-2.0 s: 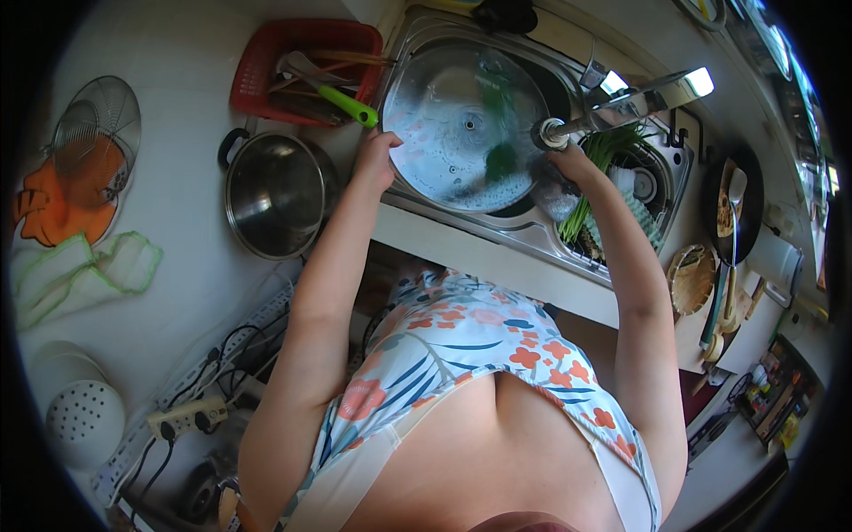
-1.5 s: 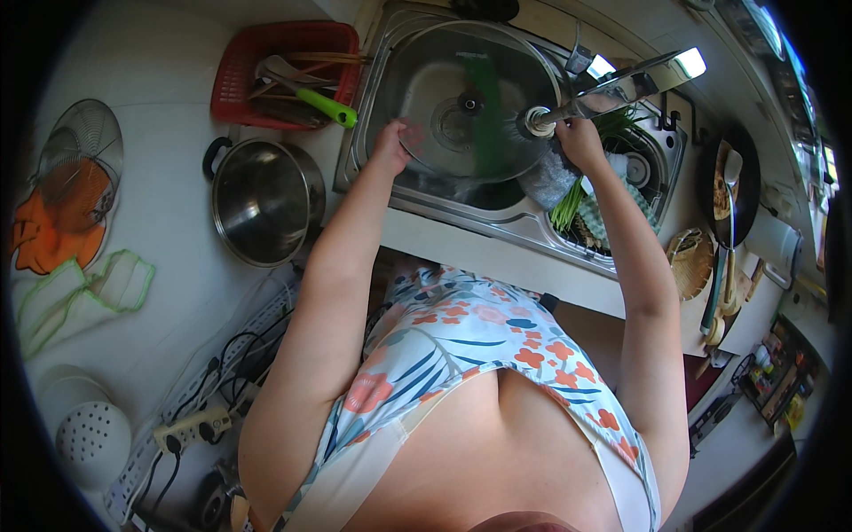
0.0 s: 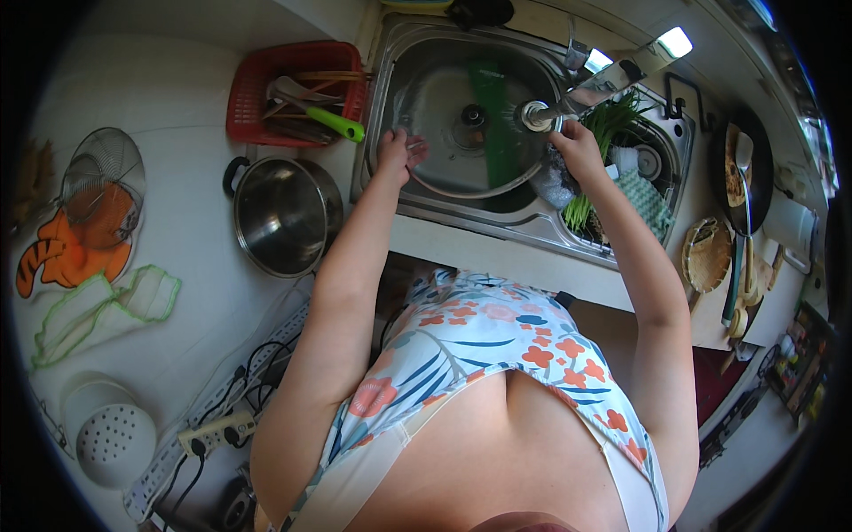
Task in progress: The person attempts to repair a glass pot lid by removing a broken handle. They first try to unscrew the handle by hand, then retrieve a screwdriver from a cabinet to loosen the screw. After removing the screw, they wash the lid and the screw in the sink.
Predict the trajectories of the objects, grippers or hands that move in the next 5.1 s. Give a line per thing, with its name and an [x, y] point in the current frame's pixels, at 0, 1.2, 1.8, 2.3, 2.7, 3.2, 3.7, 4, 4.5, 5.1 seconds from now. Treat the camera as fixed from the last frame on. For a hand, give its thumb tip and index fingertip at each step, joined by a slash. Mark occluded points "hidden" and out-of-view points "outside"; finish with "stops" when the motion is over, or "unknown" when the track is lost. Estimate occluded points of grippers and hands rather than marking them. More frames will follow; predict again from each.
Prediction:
glass pot lid with copper handle: [473, 117] [471, 118] [478, 130] [477, 134] [476, 127] [474, 124] [472, 128] [466, 130] [447, 124] [457, 131]
chrome faucet with swivel spray head: [599, 86] [592, 84] [584, 91] [582, 95] [584, 96] [585, 91] [585, 94] [583, 98] [603, 87] [603, 87]
left hand: [401, 129]/[404, 131] [438, 89]/[445, 89] [443, 98]/[452, 99] [440, 82]/[452, 87] [433, 85]/[441, 89] [436, 97]/[436, 92] [444, 103]/[450, 98] [425, 110]/[437, 105] [391, 129]/[402, 116] [386, 140]/[399, 128]
right hand: [548, 135]/[550, 132] [527, 126]/[542, 101] [510, 88]/[516, 71] [512, 125]/[510, 111] [516, 134]/[510, 122] [525, 90]/[529, 72] [513, 103]/[516, 82] [526, 135]/[537, 113] [487, 149]/[499, 132] [505, 137]/[518, 120]

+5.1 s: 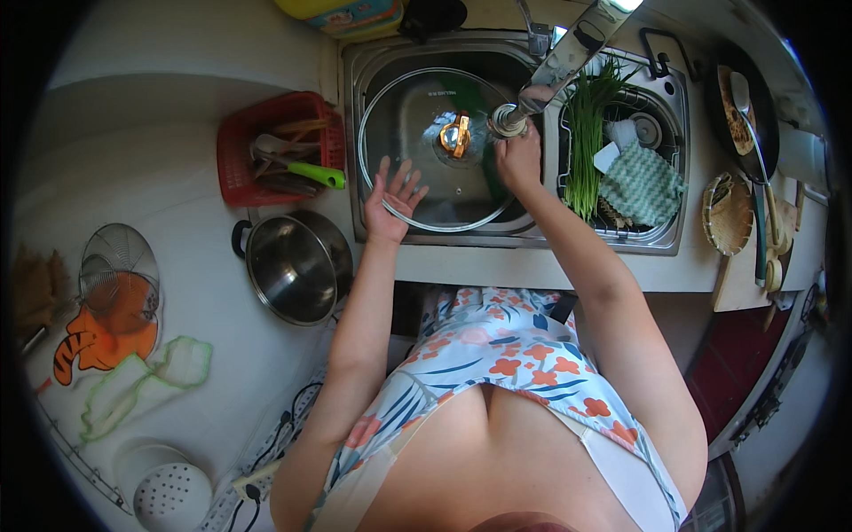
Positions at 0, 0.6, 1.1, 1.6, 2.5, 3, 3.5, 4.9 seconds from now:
glass pot lid with copper handle: [442, 149] [447, 152] [466, 138] [489, 135] [505, 135] [502, 134] [511, 133] [491, 145]
gray scouring cloth: hidden hidden [532, 87] [541, 93] [546, 98] [558, 124] [567, 134] [521, 157]
left hand: [374, 176]/[385, 159] [375, 181]/[389, 164] [398, 157]/[408, 162] [430, 142]/[435, 147] [463, 139]/[463, 137] [438, 112]/[437, 113] [459, 114]/[454, 115] [465, 155]/[450, 135]
right hand: [492, 142]/[500, 121] [490, 114]/[500, 85] [528, 106]/[532, 74] [539, 110]/[547, 77] [542, 116]/[553, 80] [544, 139]/[553, 101] [562, 143]/[566, 125] [513, 151]/[514, 141]

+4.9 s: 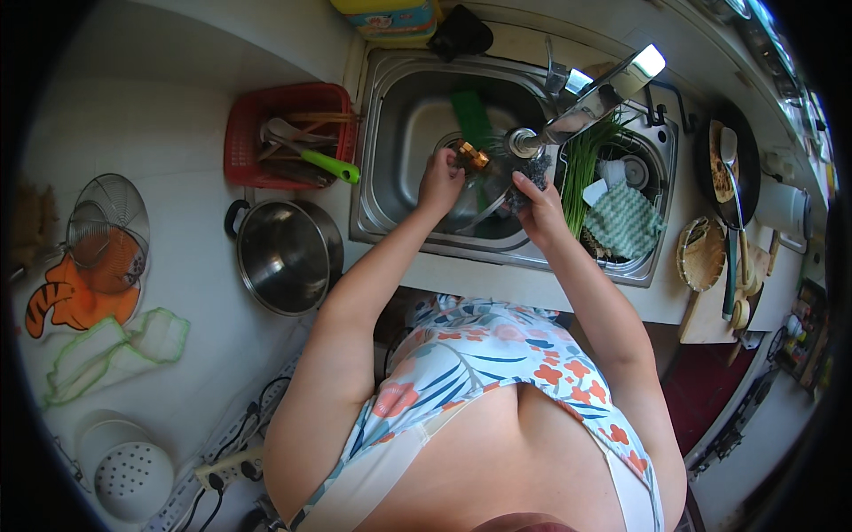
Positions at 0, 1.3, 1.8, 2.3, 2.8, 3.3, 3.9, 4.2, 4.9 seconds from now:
glass pot lid with copper handle: [495, 166] [462, 149] [460, 156] [458, 159] [437, 159] [437, 162] [441, 153] [439, 146] [426, 151]
gray scouring cloth: [530, 180] [547, 148] [528, 161] [541, 82] [537, 51] [564, 164] [508, 177] [519, 160] [514, 180]
left hand: [467, 171]/[456, 151] [403, 157]/[404, 142] [410, 181]/[414, 159] [406, 191]/[413, 172] [395, 192]/[393, 174] [393, 188]/[390, 172] [399, 161]/[392, 148] [386, 146]/[382, 132] [381, 161]/[361, 137]
right hand: [518, 174]/[519, 165] [540, 134]/[537, 136] [524, 137]/[522, 136] [528, 101]/[548, 81] [540, 56]/[548, 54] [557, 167]/[573, 151] [511, 182]/[519, 167] [515, 195]/[518, 185] [500, 210]/[501, 202]

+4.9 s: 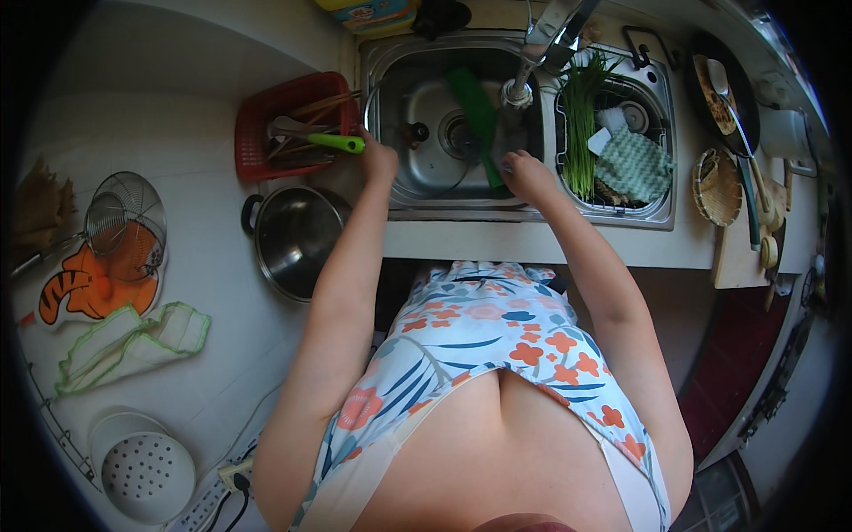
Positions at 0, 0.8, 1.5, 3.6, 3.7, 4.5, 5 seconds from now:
gray scouring cloth: [516, 141] [533, 132] hidden hidden hidden hidden hidden
left hand: [385, 144]/[364, 125] [473, 168]/[482, 162] [581, 170]/[574, 143] outside outside outside outside
right hand: [507, 172]/[507, 165] [502, 166]/[497, 155] [600, 203]/[606, 172] outside outside outside outside

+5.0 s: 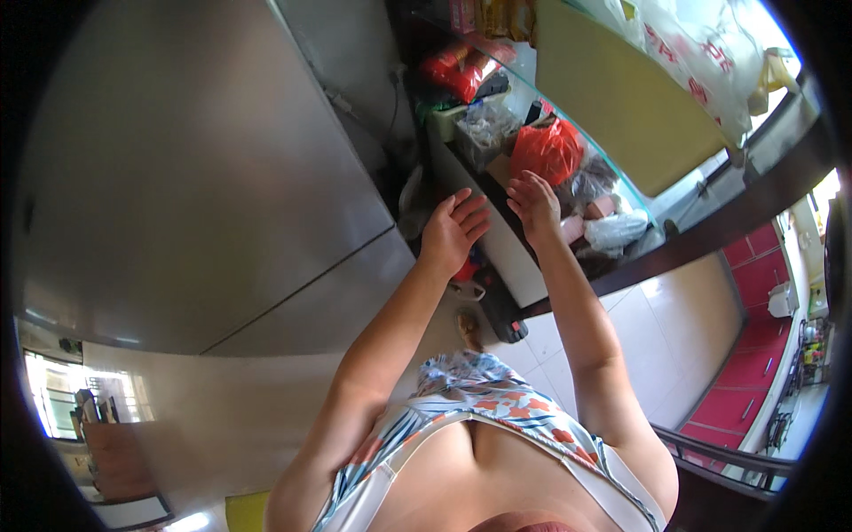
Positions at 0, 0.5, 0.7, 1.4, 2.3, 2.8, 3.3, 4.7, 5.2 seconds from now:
red pack of paper cups: [466, 66] [466, 66] [466, 66] [466, 66] [466, 66] [466, 66] [474, 70] [510, 111] [507, 113]
toolbox with dark gray hinged lid: [459, 106] [459, 106] [459, 106] [459, 106] [459, 106] [459, 106] [459, 106] [473, 88] [468, 86]
left hand: [451, 197]/[469, 191] [446, 144]/[461, 140] [443, 149]/[459, 144] [466, 270]/[476, 270] [455, 216]/[462, 215] [448, 157]/[447, 155] [465, 138]/[459, 137] [428, 62]/[429, 73] [431, 61]/[432, 71]
right hand: [533, 177]/[526, 170] [503, 115]/[496, 113] [504, 120]/[498, 117] [542, 307]/[538, 302] [497, 222]/[493, 219] [490, 137]/[488, 141] [480, 81]/[475, 89] [495, 120]/[494, 110] [460, 123]/[455, 120]

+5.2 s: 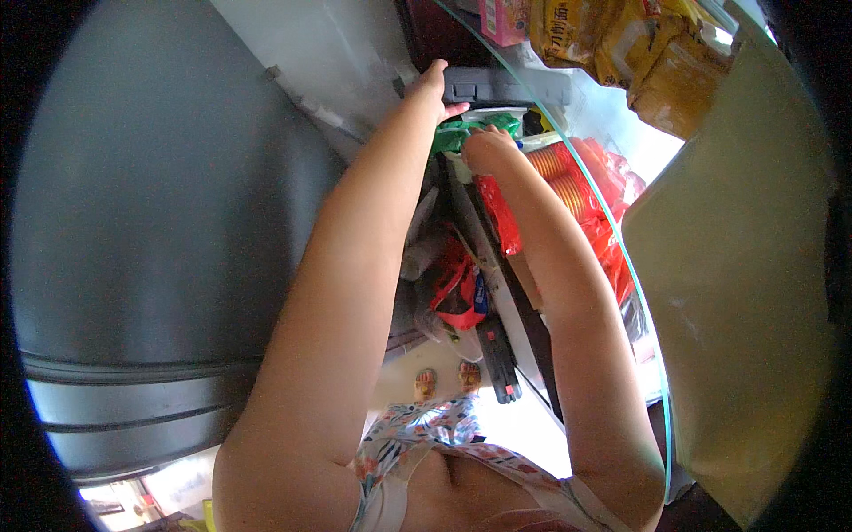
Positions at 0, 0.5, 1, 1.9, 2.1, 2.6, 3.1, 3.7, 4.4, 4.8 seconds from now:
toolbox with dark gray hinged lid: [498, 104] [495, 104] [499, 103] [507, 104] [508, 103] [494, 119] [486, 119] [476, 118] [478, 118] [485, 116]
left hand: [445, 61]/[447, 73] [442, 60]/[446, 77] [443, 58]/[447, 78] [443, 61]/[445, 78] [446, 60]/[447, 76] [443, 94]/[428, 100] [468, 131]/[469, 94] [472, 125]/[485, 101] [466, 122]/[487, 101] [465, 120]/[487, 93]
right hand: [477, 160]/[471, 151] [476, 160]/[455, 151] [477, 154]/[471, 136] [534, 129]/[518, 116] [543, 123]/[543, 120] [559, 117]/[558, 108] [561, 112]/[558, 101] [533, 108]/[539, 108] [542, 112]/[542, 107] [547, 112]/[546, 102]

